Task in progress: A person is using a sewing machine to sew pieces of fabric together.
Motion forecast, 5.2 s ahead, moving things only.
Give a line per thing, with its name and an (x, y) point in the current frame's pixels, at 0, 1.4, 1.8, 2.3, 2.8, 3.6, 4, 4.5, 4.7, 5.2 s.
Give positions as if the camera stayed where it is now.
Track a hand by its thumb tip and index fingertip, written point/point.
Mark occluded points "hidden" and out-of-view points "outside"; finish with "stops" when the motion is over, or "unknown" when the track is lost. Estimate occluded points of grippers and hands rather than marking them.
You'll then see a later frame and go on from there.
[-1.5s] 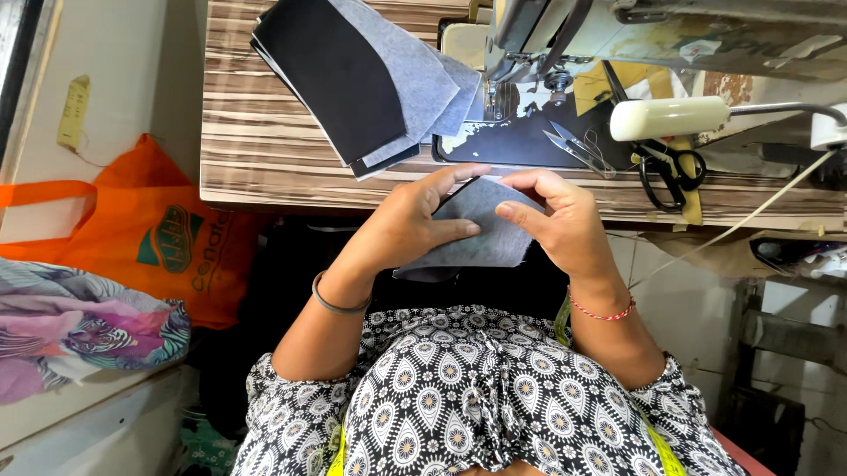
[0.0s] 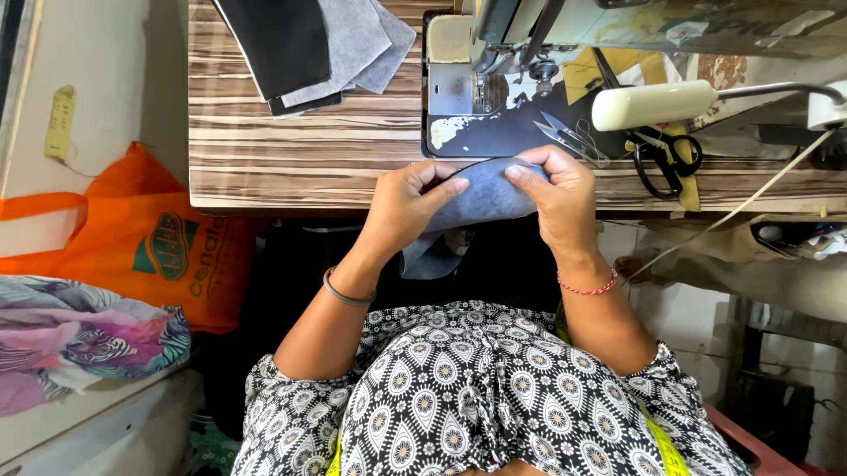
left hand: (467, 182)/(465, 179) (462, 177)/(454, 174) (460, 177)/(453, 176) (461, 177)/(449, 177) (461, 178)/(449, 178) (462, 174)/(455, 174) (460, 180)/(457, 178) (434, 173)/(431, 173) (450, 182)/(446, 182) (476, 210)/(470, 211)
right hand: (509, 167)/(514, 160) (490, 178)/(494, 171) (489, 176)/(493, 162) (495, 176)/(505, 163) (495, 175)/(505, 160) (491, 177)/(499, 165) (490, 187)/(496, 172) (497, 220)/(507, 208) (497, 205)/(515, 161) (494, 225)/(496, 187)

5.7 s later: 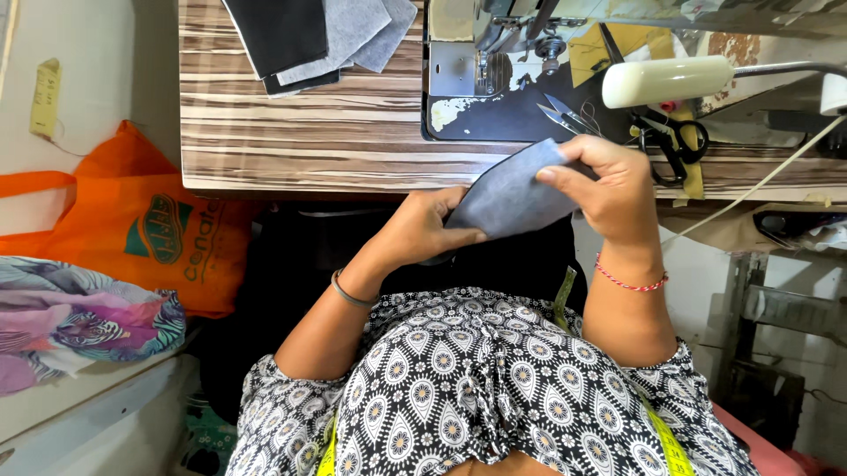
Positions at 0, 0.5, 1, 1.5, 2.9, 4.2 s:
left hand: (475, 230)/(467, 213) (317, 190)/(322, 177) (462, 157)/(469, 115) (470, 131)/(472, 110) (463, 113)/(477, 90) (487, 51)/(502, 43)
right hand: (536, 174)/(545, 173) (522, 151)/(532, 149) (484, 113)/(489, 115) (504, 106)/(509, 87) (524, 71)/(501, 58) (519, 72)/(508, 74)

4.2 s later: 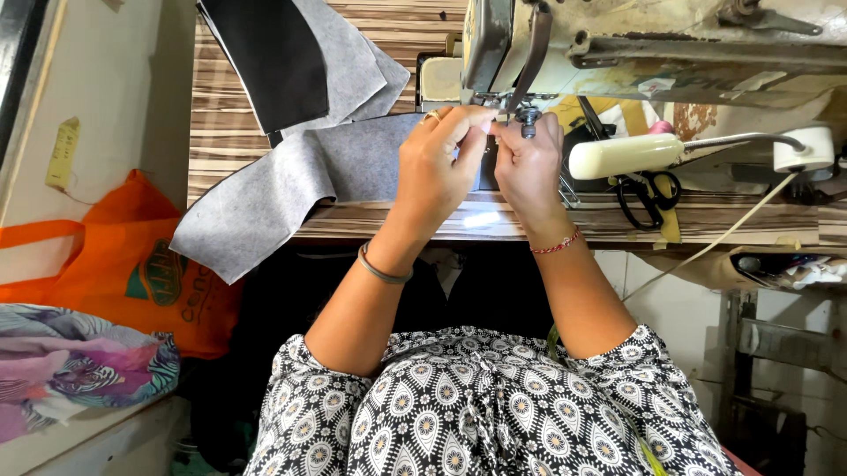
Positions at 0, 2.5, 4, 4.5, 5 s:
left hand: (476, 121)/(490, 115) (474, 202)/(465, 168) (466, 183)/(478, 163) stops
right hand: (507, 131)/(497, 133) (816, 169)/(806, 167) (716, 210)/(747, 166) (720, 212)/(783, 174) (727, 213)/(783, 176)

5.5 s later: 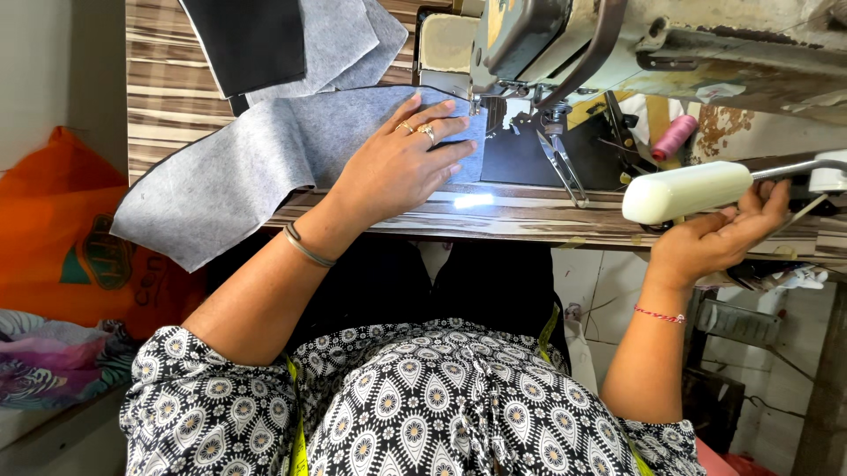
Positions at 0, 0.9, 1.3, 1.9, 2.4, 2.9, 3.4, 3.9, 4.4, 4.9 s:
left hand: (456, 166)/(472, 147) (466, 180)/(473, 140) (461, 155)/(456, 154) (457, 153)/(456, 152) (444, 143)/(443, 140) (452, 144)/(440, 149) (446, 145)/(457, 135) (427, 145)/(460, 143) stops
right hand: (728, 222)/(784, 190) (721, 219)/(790, 183) (544, 190)/(537, 171) (513, 169)/(488, 139) (516, 171)/(496, 142) (505, 155)/(484, 128) (489, 157)/(480, 162) (507, 176)/(479, 165) (513, 173)/(480, 159) (513, 175)/(482, 154)

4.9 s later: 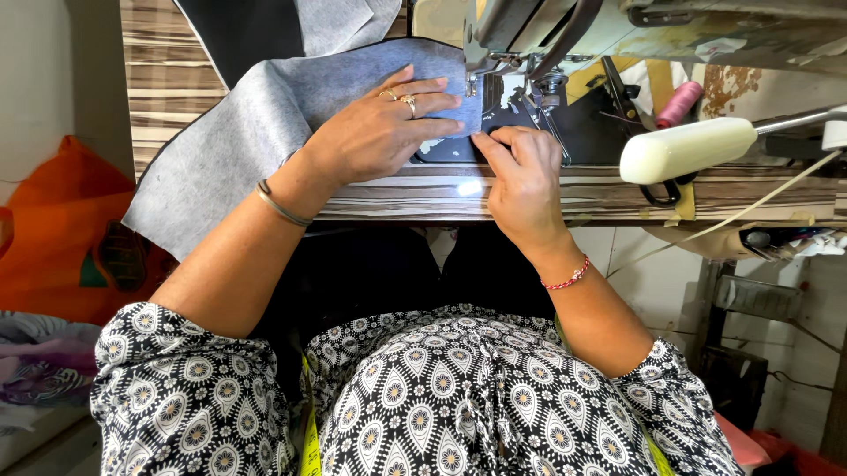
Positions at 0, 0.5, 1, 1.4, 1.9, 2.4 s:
left hand: (422, 130)/(459, 129) (438, 139)/(460, 131) (441, 140)/(465, 128) (436, 139)/(460, 128) (435, 117)/(460, 114) (439, 115)/(463, 103)
right hand: (510, 154)/(477, 134) (511, 154)/(477, 138) (504, 145)/(477, 137) (513, 154)/(477, 133) (517, 147)/(479, 114) (520, 143)/(478, 105)

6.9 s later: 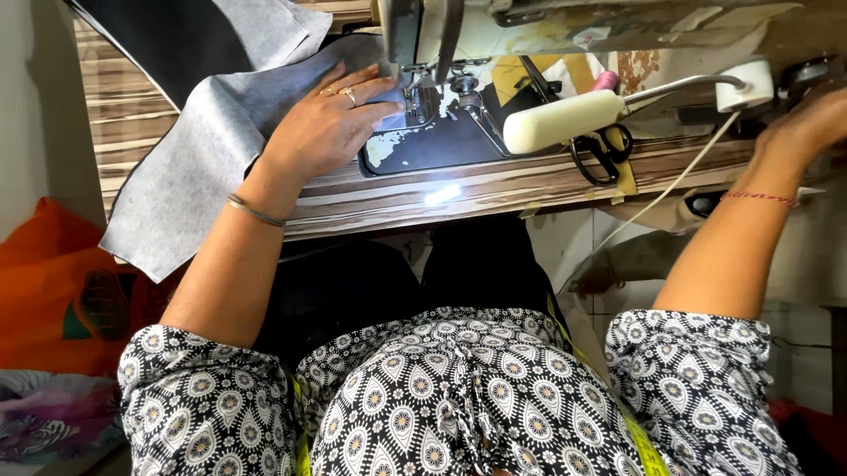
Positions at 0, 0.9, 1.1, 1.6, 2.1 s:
left hand: (377, 122)/(397, 113) (389, 183)/(380, 140) stops
right hand: outside outside outside outside (842, 71)/(834, 52)

